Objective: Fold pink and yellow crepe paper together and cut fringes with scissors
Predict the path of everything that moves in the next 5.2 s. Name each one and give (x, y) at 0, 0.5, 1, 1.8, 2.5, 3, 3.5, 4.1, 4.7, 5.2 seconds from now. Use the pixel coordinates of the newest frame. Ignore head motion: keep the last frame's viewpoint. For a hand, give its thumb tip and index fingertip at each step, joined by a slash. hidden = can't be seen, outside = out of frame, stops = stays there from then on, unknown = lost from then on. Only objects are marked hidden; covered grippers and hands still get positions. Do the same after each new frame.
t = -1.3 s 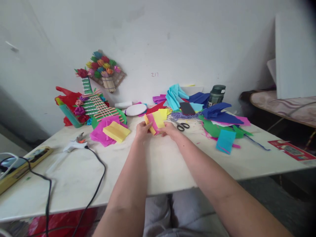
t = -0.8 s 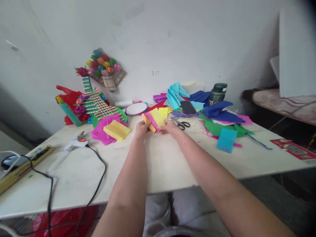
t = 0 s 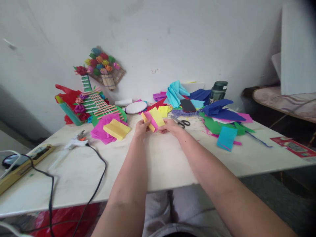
pink and yellow folded crepe paper: (153, 120) (160, 126) (162, 128) (156, 123) (146, 119) stops
black-handled scissors: (182, 122) (182, 122) (182, 122) (178, 121) (177, 122) (178, 120) (179, 116) (167, 124) (163, 126) (163, 127)
left hand: (152, 120)/(151, 120) (159, 125)/(159, 124) (162, 127)/(161, 126) (155, 122)/(154, 122) (145, 118)/(144, 118) stops
right hand: (156, 128)/(159, 125) (159, 122)/(160, 119) (161, 121)/(163, 119) (177, 117)/(176, 117) (180, 123)/(181, 120) unknown

